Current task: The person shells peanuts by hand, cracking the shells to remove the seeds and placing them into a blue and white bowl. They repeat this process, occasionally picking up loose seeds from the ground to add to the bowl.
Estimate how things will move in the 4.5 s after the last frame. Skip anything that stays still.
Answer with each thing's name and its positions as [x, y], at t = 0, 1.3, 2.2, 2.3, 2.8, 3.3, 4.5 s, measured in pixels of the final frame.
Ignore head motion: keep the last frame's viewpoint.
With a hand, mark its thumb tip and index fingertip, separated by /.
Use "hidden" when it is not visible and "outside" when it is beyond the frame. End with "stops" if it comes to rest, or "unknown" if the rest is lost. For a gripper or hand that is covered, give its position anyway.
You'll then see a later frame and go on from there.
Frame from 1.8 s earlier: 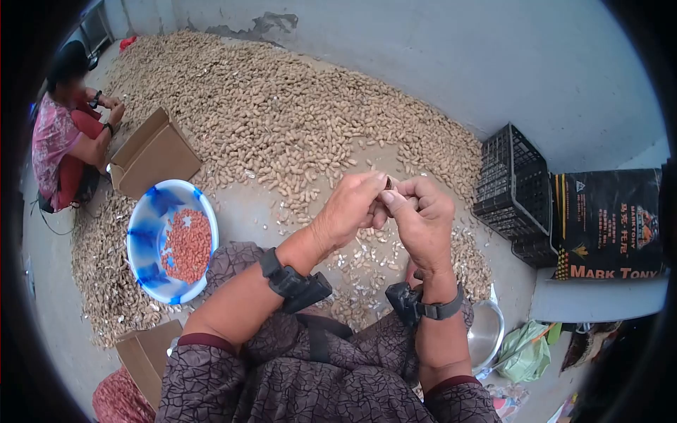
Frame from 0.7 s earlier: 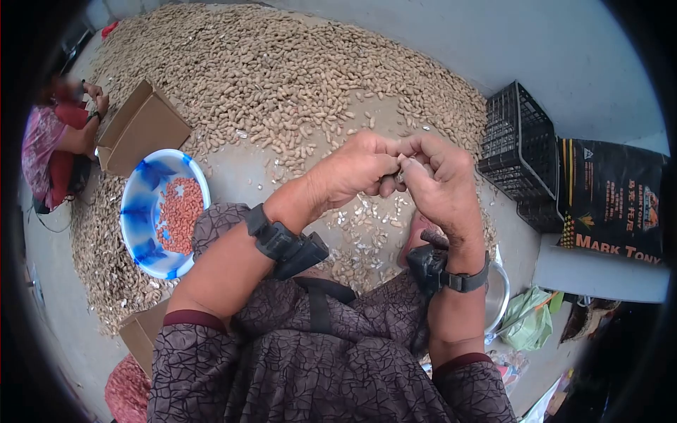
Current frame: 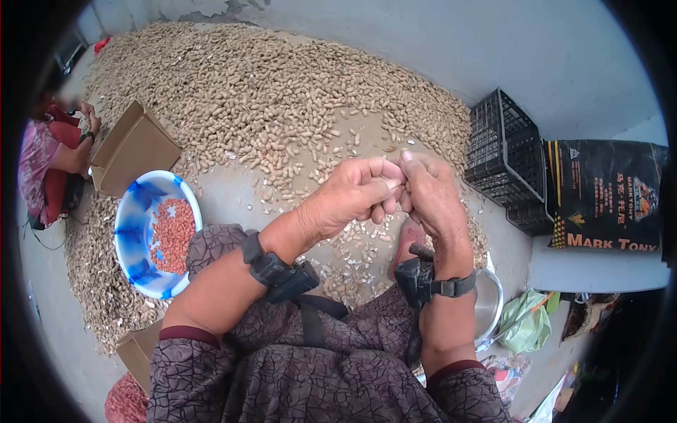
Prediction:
peanut pod: hidden [388, 156] [373, 161] [373, 163] [375, 168] [377, 161] [354, 142]
left hand: [396, 184]/[407, 182] [379, 160]/[393, 146] [367, 157]/[382, 157] [366, 158]/[384, 154] [365, 170]/[389, 159] [356, 170]/[384, 159] [344, 138]/[365, 137]
right hand: [409, 151]/[392, 173] [403, 155]/[385, 166] [374, 167]/[366, 150] [373, 169]/[364, 146] [361, 173]/[352, 158] [368, 165]/[352, 159] [364, 146]/[358, 147]

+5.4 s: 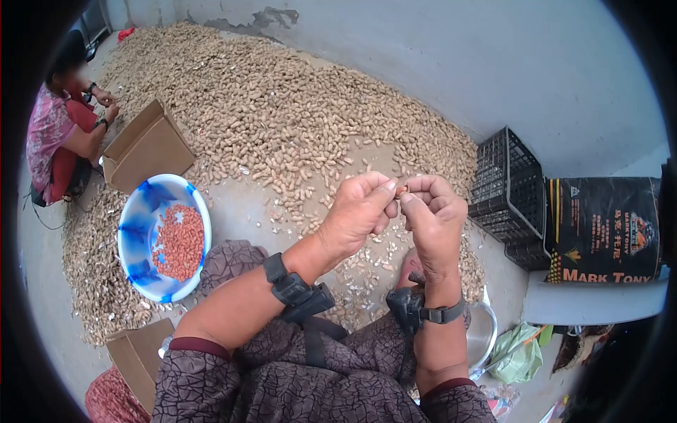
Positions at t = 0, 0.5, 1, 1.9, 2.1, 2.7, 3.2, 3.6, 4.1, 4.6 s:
peanut pod: hidden hidden hidden [411, 192] [399, 193] [397, 189] [398, 191] [397, 195] [405, 197] [400, 185]
left hand: [393, 184]/[401, 190] [388, 187]/[400, 199] [418, 227]/[423, 219] [395, 194]/[405, 188] [396, 189]/[403, 181] [390, 174]/[397, 192] [391, 175]/[404, 193] [397, 182]/[411, 199] [387, 184]/[413, 203] [394, 186]/[407, 187]
right hand: [404, 195]/[404, 189] [461, 192]/[466, 199] [430, 173]/[400, 198] [422, 193]/[422, 189] [402, 200]/[409, 195] [396, 204]/[408, 198] [391, 204]/[395, 182] [387, 201]/[379, 188] [392, 202]/[382, 191] [399, 189]/[393, 194]

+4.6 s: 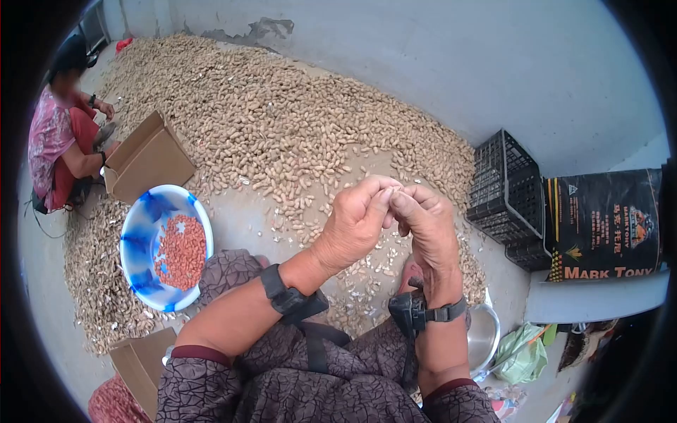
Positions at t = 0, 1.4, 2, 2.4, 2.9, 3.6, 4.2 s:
peanut pod: [396, 190] [390, 189] [391, 190] [393, 195] [377, 201] [365, 223] hidden
left hand: [390, 192]/[403, 193] [378, 179]/[388, 195] [374, 179]/[383, 199] [389, 201]/[388, 212] [384, 207]/[380, 224] [365, 218]/[360, 232] [351, 255]/[342, 263]
right hand: [395, 194]/[390, 199] [392, 198]/[393, 199] [402, 193]/[398, 196] [403, 191]/[394, 198] [387, 203]/[385, 209] [377, 213]/[379, 219] [370, 255]/[374, 254]

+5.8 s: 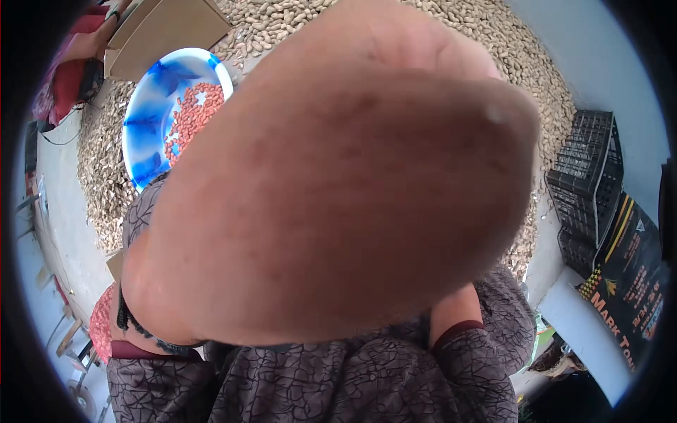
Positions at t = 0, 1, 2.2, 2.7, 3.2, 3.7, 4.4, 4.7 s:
peanut pod: hidden hidden [517, 146] [532, 174] [551, 185] [550, 191] [543, 204] [560, 181]
right hand: [386, 172]/[387, 174] [390, 154]/[393, 158] [521, 162]/[503, 160] [543, 184]/[532, 173] [564, 192]/[554, 181] [566, 196]/[556, 188] [559, 209]/[554, 207] [577, 194]/[570, 190]

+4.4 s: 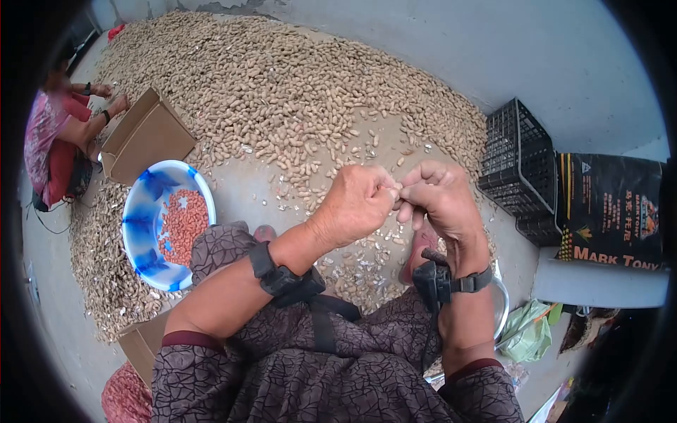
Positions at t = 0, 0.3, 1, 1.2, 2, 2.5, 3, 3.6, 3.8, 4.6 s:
peanut pod: [399, 192] [399, 174] [412, 165] [419, 168] [422, 154] [409, 143] [399, 155] [419, 176] [430, 189] hidden
left hand: [391, 192]/[392, 196] [397, 171]/[402, 179] [415, 161]/[431, 163] [420, 156]/[441, 168] [417, 143]/[438, 164] [402, 144]/[416, 160] [392, 143]/[404, 161] [407, 169]/[409, 182] [411, 169]/[419, 191] [401, 154]/[406, 179]
right hand: [407, 188]/[403, 190] [411, 174]/[408, 175] [409, 168]/[399, 154] [417, 166]/[405, 156] [414, 157]/[406, 156] [419, 142]/[406, 159] [411, 155]/[402, 157] [439, 170]/[433, 173] [438, 184]/[436, 190] [437, 196]/[425, 212]

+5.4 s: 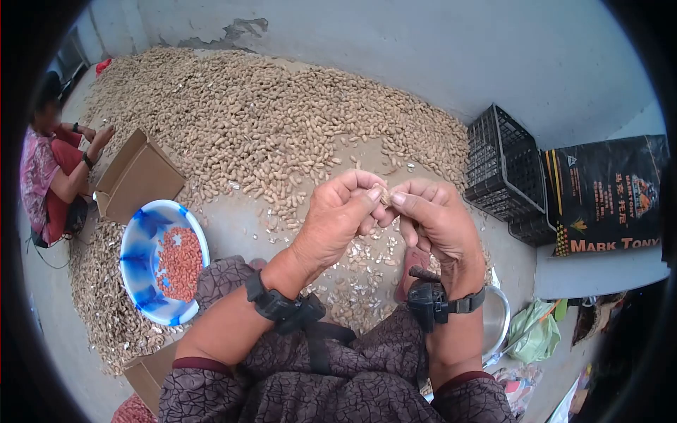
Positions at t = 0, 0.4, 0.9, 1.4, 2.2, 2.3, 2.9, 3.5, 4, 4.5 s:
peanut pod: [385, 197] [379, 192] [385, 195] [389, 194] [387, 184] [386, 183] [383, 177] [368, 176] [362, 182] [384, 178]
left hand: [380, 192]/[386, 191] [374, 186]/[382, 192] [386, 196]/[404, 197] [382, 190]/[402, 220] [386, 183]/[411, 189] [381, 177]/[409, 183] [363, 171]/[397, 179] [367, 180]/[381, 177] [357, 172]/[371, 170] [372, 170]/[380, 179]
right hand: [400, 191]/[392, 204] [382, 203]/[388, 200] [382, 196]/[372, 191] [387, 189]/[372, 186] [391, 184]/[373, 181] [390, 186]/[371, 180] [377, 180]/[361, 177] [376, 172]/[376, 184] [373, 175]/[369, 181] [387, 174]/[385, 178]

